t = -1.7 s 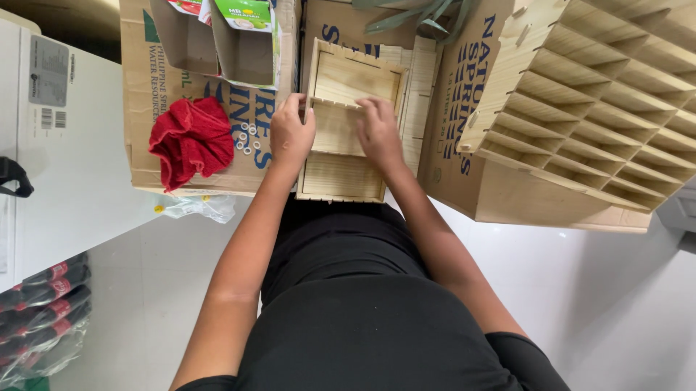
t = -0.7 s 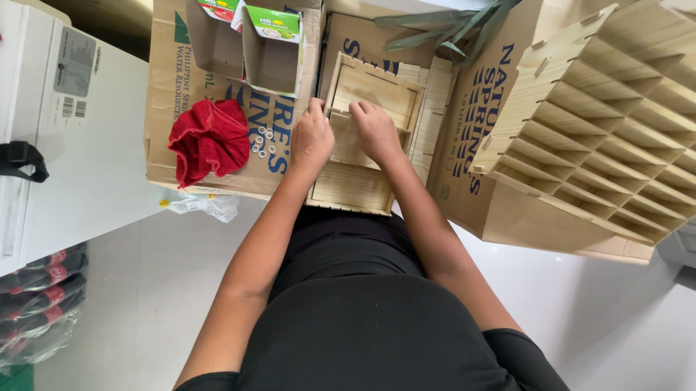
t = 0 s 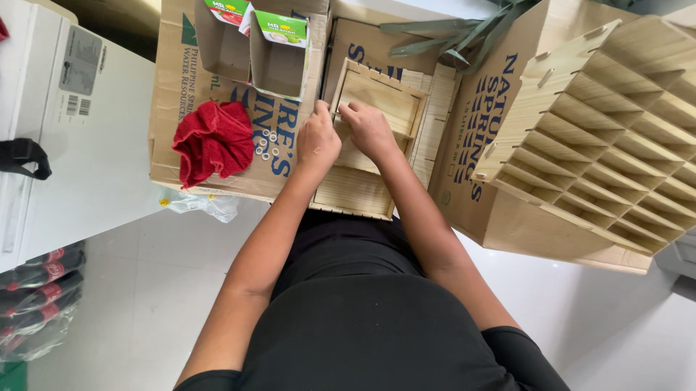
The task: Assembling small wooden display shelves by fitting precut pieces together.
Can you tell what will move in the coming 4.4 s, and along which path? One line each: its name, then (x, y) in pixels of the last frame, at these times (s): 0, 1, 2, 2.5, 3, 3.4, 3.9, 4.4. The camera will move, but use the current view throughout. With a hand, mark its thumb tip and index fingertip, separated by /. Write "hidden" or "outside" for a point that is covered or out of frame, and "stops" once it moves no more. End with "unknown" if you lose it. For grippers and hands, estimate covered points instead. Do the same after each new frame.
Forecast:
left hand: (326, 123)/(325, 109) (330, 121)/(325, 109) (365, 122)/(377, 117) (363, 117)/(373, 116) (410, 140)/(413, 120) (421, 150)/(411, 135) (416, 145)/(410, 138) (419, 144)/(413, 137)
right hand: (350, 122)/(345, 116) (347, 119)/(344, 114) (421, 140)/(425, 135) (423, 141)/(424, 139) (423, 139)/(423, 127) (417, 139)/(419, 134) (412, 142)/(415, 136) (411, 141)/(416, 137)

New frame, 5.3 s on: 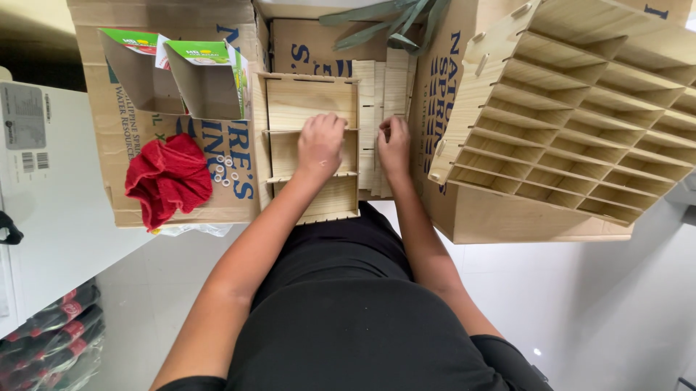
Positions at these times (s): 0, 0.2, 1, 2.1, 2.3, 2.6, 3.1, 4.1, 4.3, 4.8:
partly assembled wooden shelf: (310, 150) (319, 150) (323, 154) (317, 158) (323, 154) (327, 148) (328, 148) (321, 151) (319, 151) (329, 152)
left hand: (339, 135)/(343, 125) (330, 132)/(336, 126) (323, 133)/(330, 130) (284, 149)/(267, 129) (337, 146)/(342, 137) (348, 134)/(350, 132) (348, 140)/(360, 128) (279, 168)/(268, 145) (279, 167)/(270, 144) (294, 167)/(280, 142)
right hand: (382, 130)/(384, 125) (367, 138)/(377, 126) (365, 138)/(370, 119) (313, 136)/(317, 119) (369, 134)/(390, 121) (371, 137)/(378, 125) (371, 140)/(383, 123) (292, 135)/(293, 132) (295, 135)/(292, 132) (402, 133)/(401, 125)

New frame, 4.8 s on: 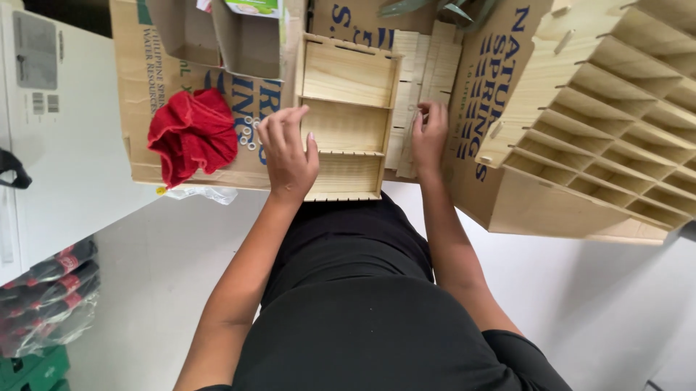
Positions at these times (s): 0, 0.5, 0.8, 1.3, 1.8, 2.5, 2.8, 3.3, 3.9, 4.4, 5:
left hand: (307, 134)/(297, 104) (375, 145)/(378, 124) (349, 109)/(360, 100) (347, 113)/(355, 108) (328, 121)/(329, 107) (303, 118)/(296, 89) (301, 116)/(295, 84) (298, 114)/(290, 83) (303, 112)/(284, 87) (314, 115)/(293, 88) (308, 112)/(292, 93)
right hand: (420, 114)/(420, 105) (413, 110)/(416, 108) (401, 114)/(406, 114) (410, 110)/(406, 108) (406, 106)/(403, 102) (401, 107)/(399, 104) (393, 111)/(388, 103) (391, 114)/(385, 106) (388, 98)/(382, 104) outside (604, 207)/(659, 184)

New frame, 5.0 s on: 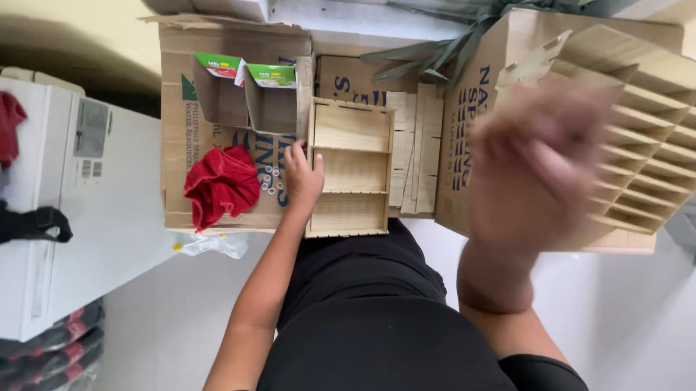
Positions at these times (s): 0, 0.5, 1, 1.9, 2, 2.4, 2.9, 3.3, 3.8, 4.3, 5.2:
partly assembled wooden shelf: (350, 169) (352, 181) (340, 183) (340, 183) (340, 183) (350, 183) (377, 157) (372, 173) (369, 182) (359, 190) (373, 158)
slotted tapered wooden side panel: hidden hidden hidden hidden hidden (391, 180) (384, 103) (382, 133) (378, 158) (368, 159) (377, 109)
left hand: (318, 156)/(304, 142) (313, 176)/(309, 164) (291, 172)/(287, 161) (281, 175)/(276, 164) (302, 169)/(291, 154) (313, 166)/(311, 154) (334, 187)/(325, 164) (327, 197)/(317, 182) (323, 213)/(318, 192) (337, 213)/(317, 181) (321, 205)/(323, 168)
right hand: (532, 154)/(560, 132) (389, 133)/(410, 105) (305, 160)/(291, 159) (326, 177)/(321, 169) (365, 167)/(364, 161) (395, 163)/(397, 159) (420, 140)/(429, 141) (395, 176)/(401, 142) (382, 183)/(366, 133) (377, 175)/(338, 144) (383, 94)/(372, 95)

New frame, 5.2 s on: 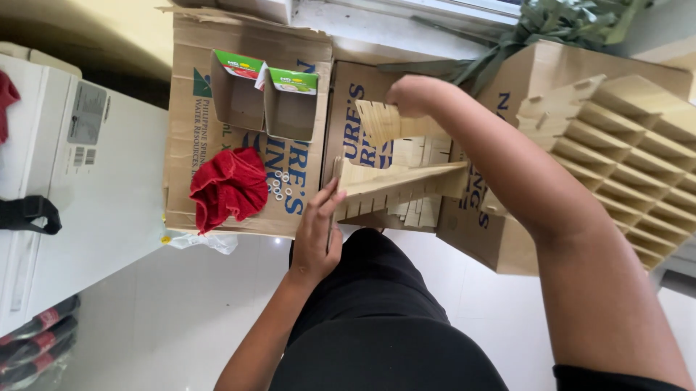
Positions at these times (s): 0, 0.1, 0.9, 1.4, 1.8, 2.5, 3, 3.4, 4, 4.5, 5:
partly assembled wooden shelf: (394, 187) (392, 185) (390, 183) (384, 183) (377, 194) (395, 210) (381, 190) (370, 192) (372, 196) (360, 195) (361, 197)
slotted tapered wooden side panel: (391, 122) (387, 140) (375, 135) stops
left hand: (332, 225)/(342, 191) (335, 224)/(345, 190) (341, 215)/(330, 202) (338, 244)/(333, 191) (335, 205)/(337, 192) (370, 240)/(364, 232) (448, 222)/(436, 193) (431, 222)/(438, 200) (410, 194)/(415, 190) (409, 207)/(413, 207) (407, 216)/(419, 205)
right hand: (405, 114)/(393, 113) (400, 122)/(384, 122) (348, 121)/(362, 118) (341, 201)/(337, 177) (336, 214)/(339, 190) (462, 225)/(466, 220) (447, 202)/(443, 196) (436, 212)/(453, 183) (442, 200)/(456, 177) (438, 201)/(453, 179) (436, 199)/(446, 189)

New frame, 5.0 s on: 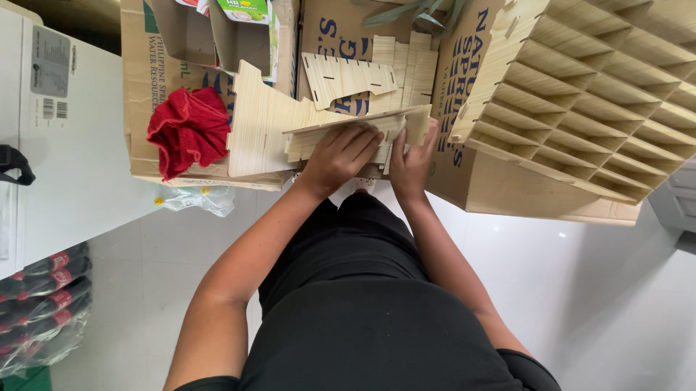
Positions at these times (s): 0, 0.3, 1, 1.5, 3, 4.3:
partly assembled wooden shelf: (315, 133) (316, 132) (323, 135) (351, 154) (347, 140) (326, 121)
left hand: (367, 148)/(379, 134) (362, 150)/(373, 139) (357, 159)/(369, 148) (349, 187)/(355, 176) (347, 163)/(347, 151) (329, 157)/(349, 132)
right hand: (403, 130)/(413, 118) (406, 127)/(423, 114) (402, 125)/(411, 113) (428, 181)/(412, 151) (359, 146)/(358, 145) (296, 70)/(294, 59)

